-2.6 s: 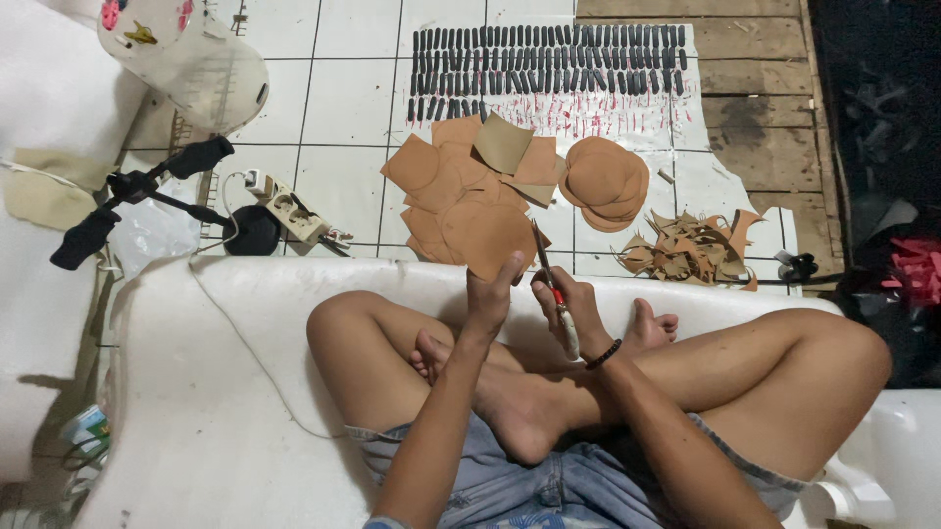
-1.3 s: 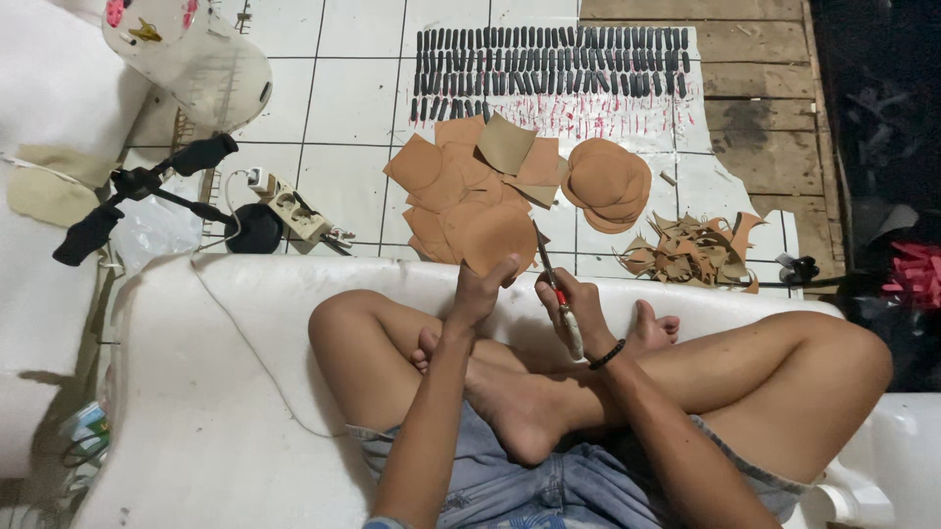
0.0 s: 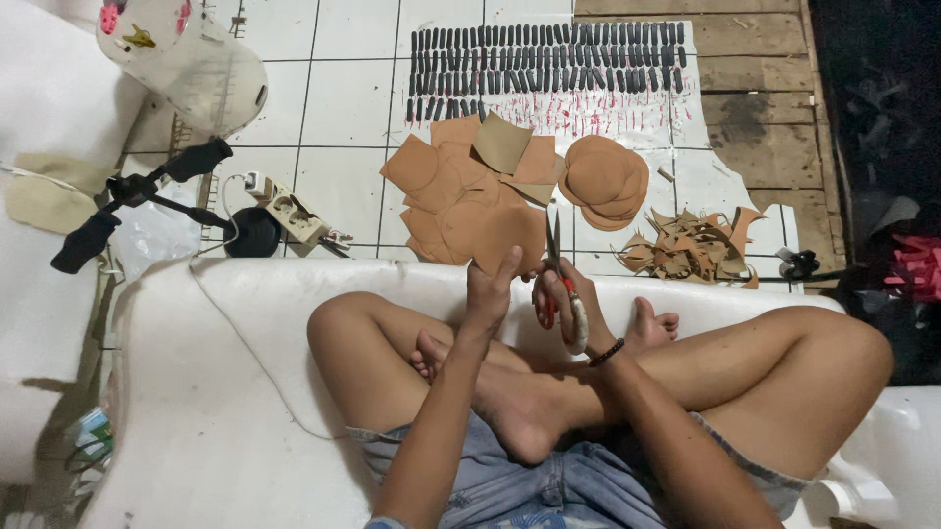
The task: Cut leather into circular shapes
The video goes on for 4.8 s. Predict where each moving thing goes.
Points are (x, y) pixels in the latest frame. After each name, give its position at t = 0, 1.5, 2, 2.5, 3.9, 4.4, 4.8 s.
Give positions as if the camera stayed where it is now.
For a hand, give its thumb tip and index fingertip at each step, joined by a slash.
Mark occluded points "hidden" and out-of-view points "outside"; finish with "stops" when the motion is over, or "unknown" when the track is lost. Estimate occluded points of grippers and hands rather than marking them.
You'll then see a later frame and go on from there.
left hand: (511, 244)/(513, 242) (517, 250)/(520, 261) (509, 241)/(502, 245) (527, 251)/(520, 270) (516, 247)/(510, 272) stops

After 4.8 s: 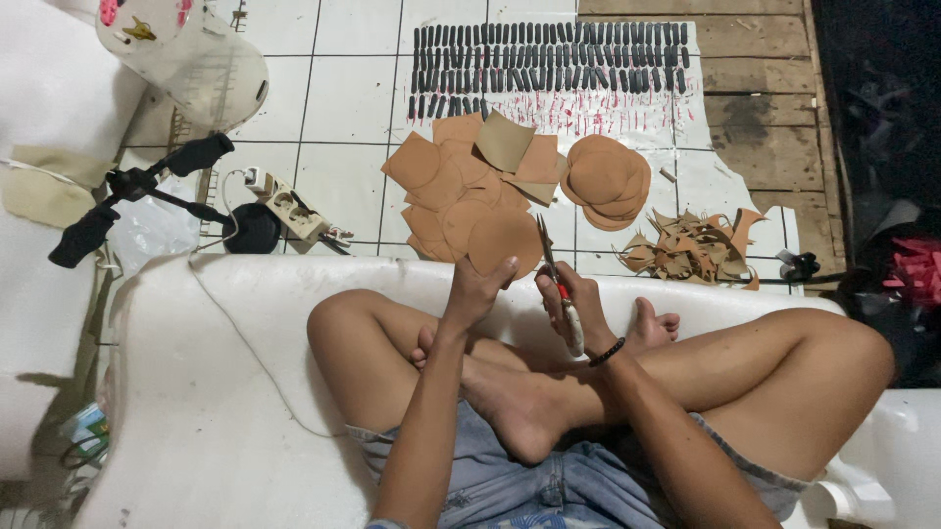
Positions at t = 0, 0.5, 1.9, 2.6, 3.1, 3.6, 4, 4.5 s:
red-handled scissors: (559, 284) (558, 284) (573, 269) (636, 241) (604, 240) (590, 257) (588, 281) (593, 275)
round tan leather piece: (504, 242) (499, 241) (524, 261) (610, 164) stops
tan leather square with traced circle: (462, 223) (462, 223) (462, 223) (462, 223) (473, 230) (497, 254) (524, 288) (549, 301)
left hand: (521, 246)/(513, 268) (514, 254)/(507, 270) (537, 271)/(527, 275) (482, 244)/(478, 227) (467, 244)/(441, 216) (480, 240)/(466, 221) (497, 271)/(486, 256) (522, 292)/(507, 294)
right hand: (542, 277)/(538, 286) (541, 276)/(541, 285) (554, 268)/(551, 267) (625, 222)/(623, 231) (585, 235)/(583, 234) (580, 247)/(565, 241) (568, 280)/(559, 265) (571, 275)/(569, 274)

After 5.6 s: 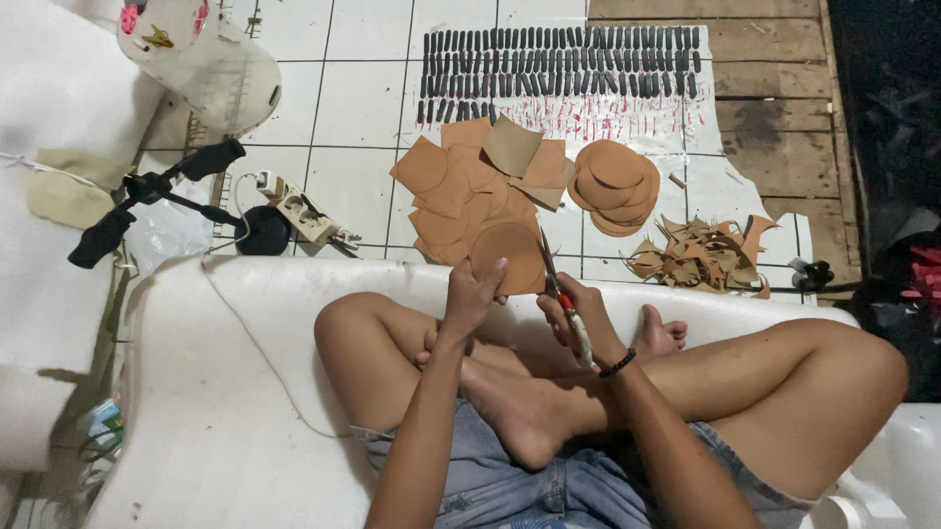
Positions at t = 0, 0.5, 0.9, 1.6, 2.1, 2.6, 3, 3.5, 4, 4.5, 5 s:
tan leather square with traced circle: (509, 259) (507, 259) (504, 259) (487, 254) (503, 255) stops
left hand: (508, 256)/(503, 271) (508, 255)/(503, 270) (505, 256)/(497, 266) (490, 259)/(481, 242) (517, 257)/(515, 272) (508, 258)/(506, 260) (499, 259)/(498, 257) (509, 269)/(501, 244) (503, 261)/(501, 256) (506, 265)/(507, 264) (496, 265)/(500, 273)
right hand: (537, 301)/(546, 309) (542, 296)/(549, 302) (544, 298)/(548, 300) (531, 299)/(531, 298) stops

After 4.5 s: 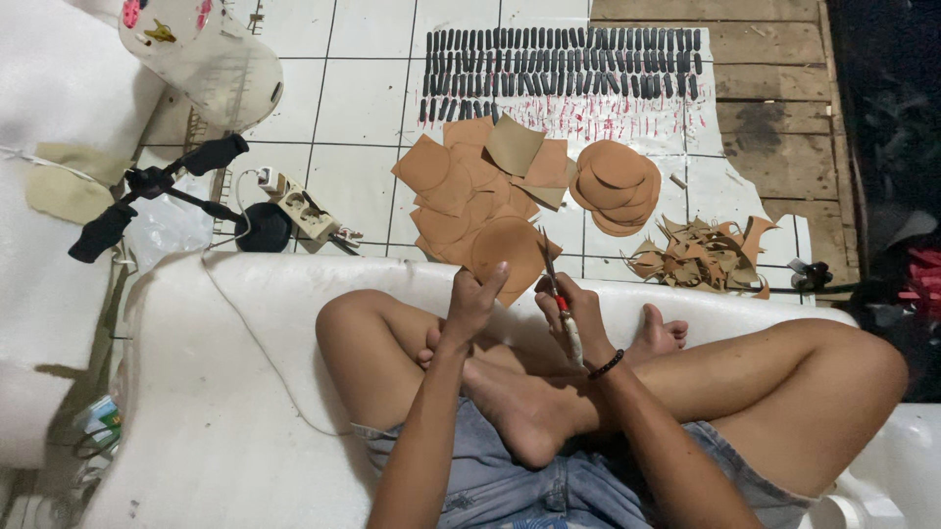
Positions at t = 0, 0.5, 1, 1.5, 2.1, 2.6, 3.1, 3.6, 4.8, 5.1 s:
red-handled scissors: (557, 297) (558, 297) (559, 298) (559, 299) (579, 282) (572, 287) (560, 283) (538, 291) (546, 293) (546, 296)
tan leather square with traced circle: (504, 257) (502, 255) (503, 257) (500, 255) (527, 273) (523, 260) (509, 254) (503, 248) stops
left hand: (509, 262)/(510, 261) (498, 263)/(502, 271) (503, 259)/(506, 255) (495, 256)/(496, 246) (502, 271)/(515, 246) (524, 275)/(522, 282) (525, 271)/(519, 286) (505, 275)/(516, 249) (518, 252)/(513, 271) (507, 249)/(502, 272)
right hand: (540, 292)/(538, 291) (539, 292)/(538, 295) (542, 293)/(541, 295) (541, 295)/(542, 297) (561, 276)/(561, 293) (554, 272)/(560, 293) (548, 277)/(542, 280) (528, 287)/(512, 298) (535, 283)/(519, 300) (530, 286)/(520, 302)

